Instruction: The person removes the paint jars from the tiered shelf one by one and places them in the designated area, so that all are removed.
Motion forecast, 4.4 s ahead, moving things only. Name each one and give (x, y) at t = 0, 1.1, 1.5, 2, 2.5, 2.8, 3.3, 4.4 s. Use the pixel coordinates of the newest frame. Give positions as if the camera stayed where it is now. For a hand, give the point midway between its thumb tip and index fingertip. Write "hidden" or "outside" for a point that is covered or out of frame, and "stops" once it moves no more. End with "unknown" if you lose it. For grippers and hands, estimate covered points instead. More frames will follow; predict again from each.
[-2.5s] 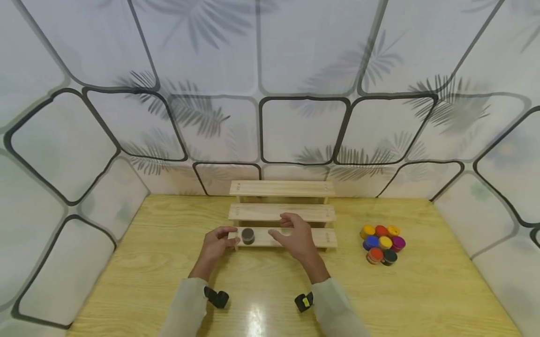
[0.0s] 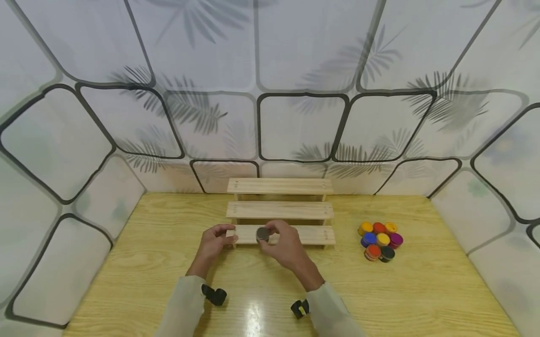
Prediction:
paint jar with dark brown lid: (262, 234) (304, 235) (321, 234) (340, 235) (361, 236) (375, 237) (397, 241) (404, 252)
right hand: (262, 236) (305, 236) (321, 235) (341, 235) (363, 236) (376, 238) (397, 243) (405, 253)

